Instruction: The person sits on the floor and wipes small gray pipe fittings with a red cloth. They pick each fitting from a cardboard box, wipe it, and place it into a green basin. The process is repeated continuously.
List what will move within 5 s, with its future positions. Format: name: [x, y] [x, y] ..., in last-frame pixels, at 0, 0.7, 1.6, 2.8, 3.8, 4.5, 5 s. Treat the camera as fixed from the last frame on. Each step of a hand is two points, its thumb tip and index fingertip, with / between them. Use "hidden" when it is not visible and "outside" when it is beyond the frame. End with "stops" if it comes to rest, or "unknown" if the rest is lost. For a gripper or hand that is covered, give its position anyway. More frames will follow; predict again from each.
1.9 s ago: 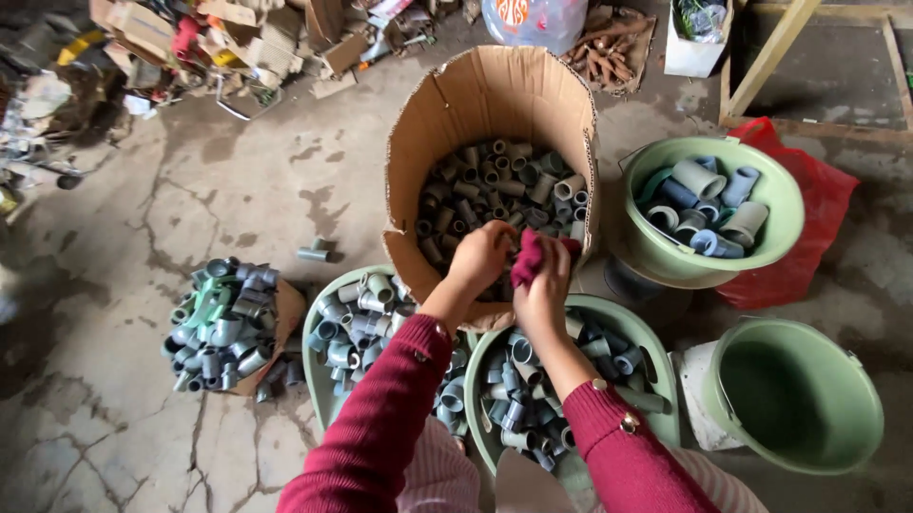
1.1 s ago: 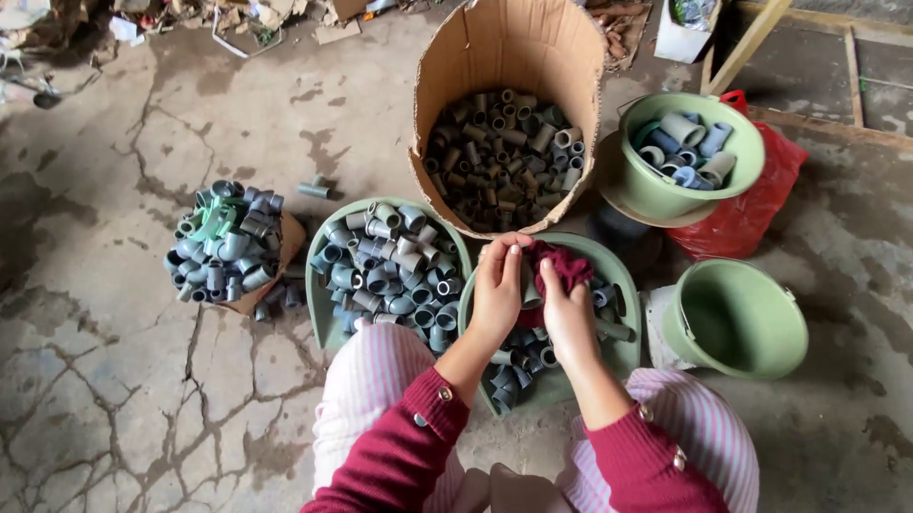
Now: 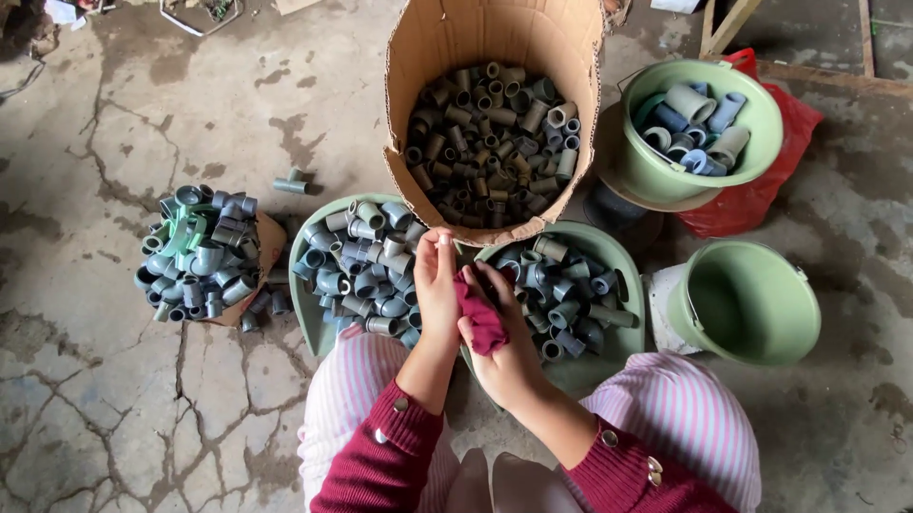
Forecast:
red cloth: [481, 316] [504, 310] [524, 293] [533, 321] [532, 290] [566, 286] [569, 292]
gray-green pipe coupling: [468, 278] [478, 269] [493, 258] [500, 304] [493, 254] [507, 263] [526, 306]
left hand: [444, 239]/[453, 235] [453, 245]/[469, 253] [489, 268]/[496, 246] [496, 266]/[501, 288] [490, 257]/[495, 239] [510, 284]/[508, 245] [544, 332]/[543, 282]
right hand: [463, 317]/[468, 269] [483, 318]/[493, 270] [509, 283]/[509, 266] [518, 326]/[522, 301] [518, 294]/[529, 266] [586, 252]/[568, 260] [544, 272]/[535, 272]

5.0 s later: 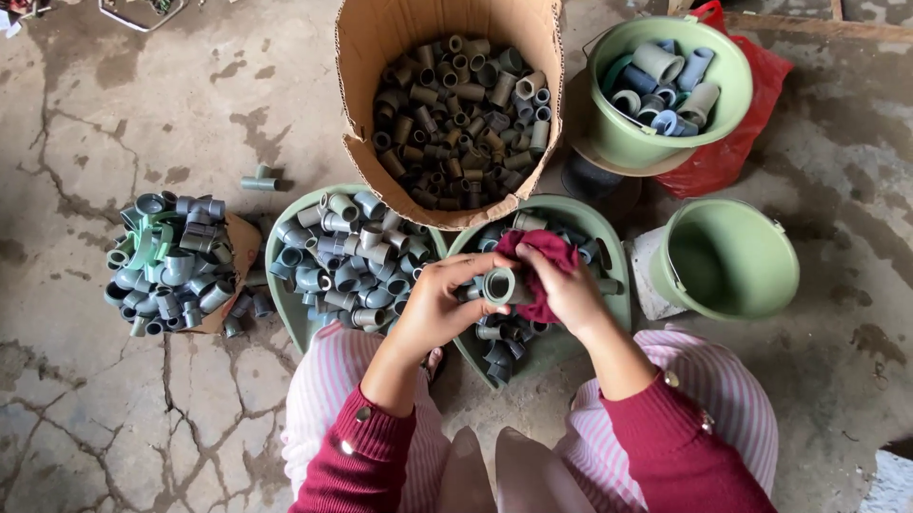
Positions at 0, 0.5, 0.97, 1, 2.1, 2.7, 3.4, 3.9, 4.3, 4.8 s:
red cloth: [542, 268] [554, 286] [675, 224] [686, 222] [593, 136] [568, 154] [539, 228] [534, 237] [535, 240] [536, 250]
gray-green pipe coupling: [504, 285] [519, 274] [545, 223] [554, 217] [646, 84] stops
slim blue-gray pipe fitting: hidden hidden hidden hidden hidden hidden [510, 214] [501, 231] [500, 255] [508, 255]
left hand: [516, 312]/[511, 261] [524, 289]/[514, 265] [563, 226]/[560, 231] [573, 219]/[569, 230] [455, 153]/[458, 163] [456, 179]/[456, 185] [512, 217]/[511, 233] [502, 225]/[500, 245] [491, 225]/[493, 245] [489, 227]/[495, 245]
right hand: [515, 250]/[507, 250] [541, 227]/[528, 262] [727, 186]/[690, 210] [744, 186]/[705, 207] [579, 137]/[576, 123] [557, 150]/[558, 141] [513, 232]/[528, 233] [490, 250]/[510, 245] [510, 228]/[519, 240] [515, 229]/[511, 240]

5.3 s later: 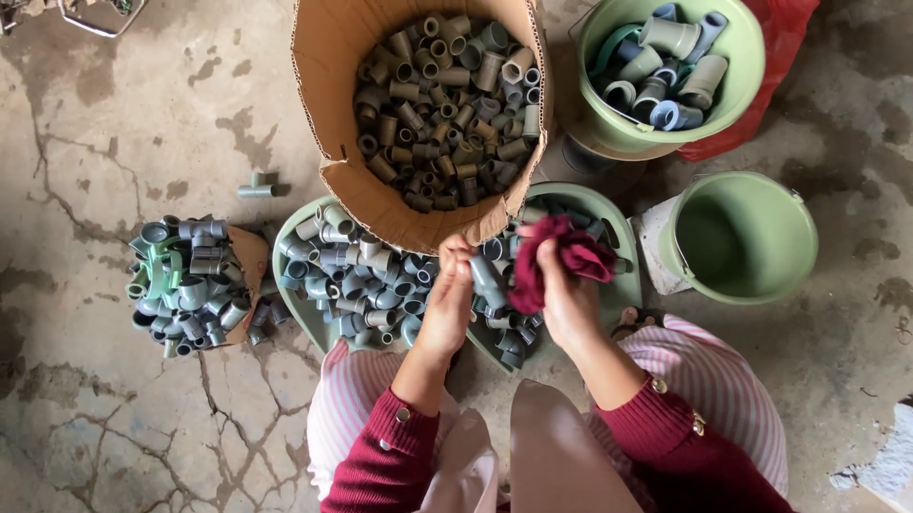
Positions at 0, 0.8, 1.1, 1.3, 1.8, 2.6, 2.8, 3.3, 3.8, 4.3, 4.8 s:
red cloth: [556, 259] [524, 271] [528, 278] [553, 288] [727, 237] [586, 228] [543, 231] [536, 207] [540, 201] [514, 234] [516, 270]
slim blue-gray pipe fitting: [486, 279] [482, 265] [500, 270] [519, 282] [515, 273] hidden hidden hidden hidden hidden hidden
blue-gray pipe fitting: hidden hidden hidden hidden hidden hidden hidden hidden hidden [465, 240] [468, 277]
left hand: [465, 264]/[479, 275] [466, 259]/[496, 250] [496, 278]/[511, 265] [508, 273]/[521, 289] [530, 272]/[516, 274] [452, 164]/[446, 168] [453, 145]/[442, 147] [439, 166]/[421, 145] [459, 115]/[452, 131] [466, 241]/[469, 223] [474, 279]/[478, 264]
right hand: [519, 221]/[523, 230] [478, 273]/[500, 250] [507, 287]/[524, 254] [524, 289]/[532, 265] [726, 199]/[694, 204] [591, 212]/[568, 203] [513, 226]/[513, 251] [533, 201]/[548, 211] [535, 188]/[527, 212] [495, 240]/[510, 223] [495, 265]/[515, 256]

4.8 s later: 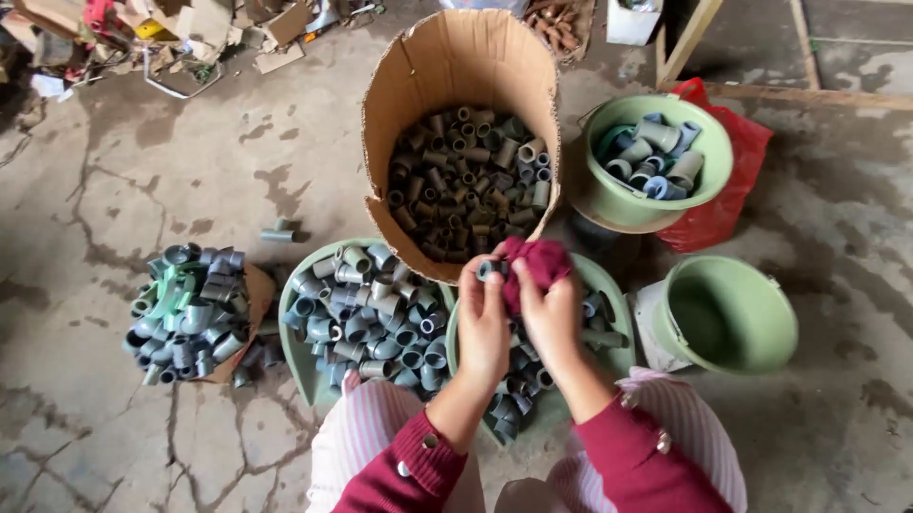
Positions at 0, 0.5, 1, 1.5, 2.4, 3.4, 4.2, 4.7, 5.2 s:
red cloth: [534, 268] [570, 271] [608, 281] [611, 294] [588, 312] [574, 345] [570, 317] [627, 294] [562, 322]
blue-gray pipe fitting: [491, 269] [522, 272] [578, 321] [600, 356] [541, 288] [555, 291] [553, 298] [530, 310] [534, 302]
left hand: [496, 272]/[501, 258] [521, 278]/[531, 260] [593, 339]/[591, 305] [604, 372]/[610, 341] [529, 286]/[543, 267] [539, 287]/[551, 272] [559, 297]/[561, 287] [511, 278]/[546, 279] [520, 285]/[526, 319]
right hand: [515, 262]/[533, 256] [558, 261]/[563, 263] [584, 302]/[593, 286] [575, 313]/[570, 304] [573, 297]/[567, 302] [576, 310]/[555, 323] [569, 302]/[568, 289] [640, 293]/[605, 255] [555, 316]/[557, 291]

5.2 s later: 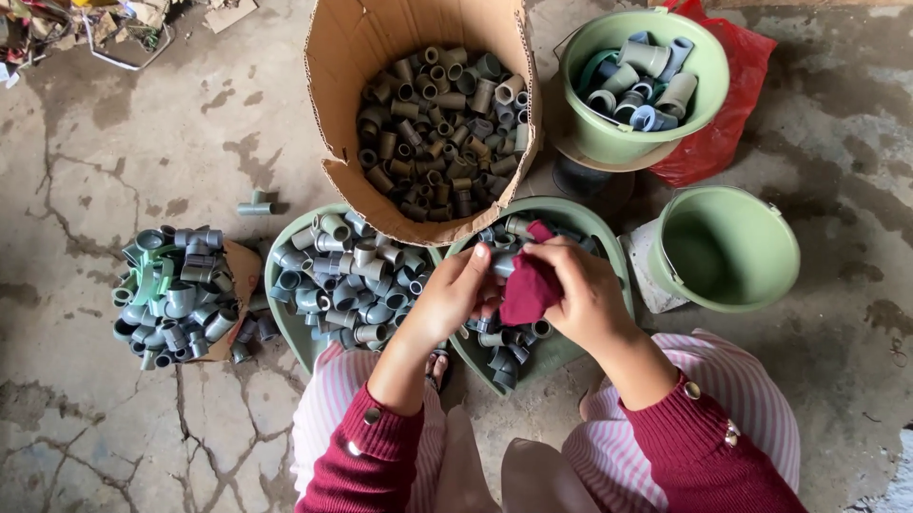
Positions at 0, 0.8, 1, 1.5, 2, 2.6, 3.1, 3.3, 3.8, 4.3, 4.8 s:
red cloth: [531, 282] [552, 266] [532, 299] [559, 275] [588, 239] [583, 269] [589, 270] [560, 270] [568, 284] [597, 245] [554, 241]
blue-gray pipe fitting: [504, 262] [513, 265] [507, 278] [517, 265] [515, 246] [526, 262] [527, 253] [520, 258] [540, 258] [515, 310] hidden
left hand: [485, 246]/[497, 281] [515, 275]/[497, 265] [496, 252]/[488, 302] [525, 281]/[515, 243] [502, 252]/[504, 226] [515, 261]/[517, 252] [527, 272]/[503, 257] [518, 253]/[509, 259] [526, 254]/[528, 253] [525, 311]/[523, 310] [475, 262]/[485, 268]
right hand: [523, 276]/[524, 249] [542, 242]/[550, 258] [504, 285]/[525, 269] [551, 238]/[556, 265] [572, 251]/[567, 222] [560, 276]/[565, 278] [573, 251]/[566, 262] [540, 265]/[539, 260] [579, 284]/[568, 259] [595, 237]/[599, 220] [557, 236]/[550, 214]

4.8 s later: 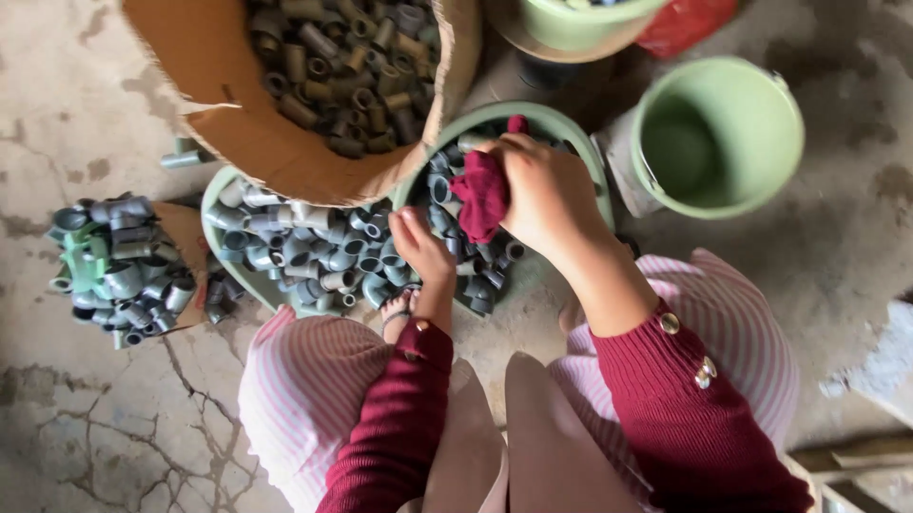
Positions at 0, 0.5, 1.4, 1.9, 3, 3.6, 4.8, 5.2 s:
red cloth: [482, 191] [439, 143] [375, 154] [392, 147] [451, 308] [420, 292] [407, 313] [397, 333]
blue-gray pipe reducer: hidden hidden hidden [336, 29] [401, 375] [379, 339] [394, 264] [401, 263]
left hand: [410, 211]/[425, 215] [289, 93]/[327, 124] [330, 56]/[324, 41] [343, 30]/[345, 19] [385, 325]/[406, 307] [348, 294]/[327, 249] [356, 261]/[394, 252] [360, 252]/[406, 241]
right hand: [486, 185]/[474, 156] [405, 150]/[442, 86] [380, 163]/[355, 123] [380, 143]/[389, 105] [422, 291]/[434, 253] [387, 282]/[404, 272] [399, 311]/[369, 272] [404, 319]/[361, 279]

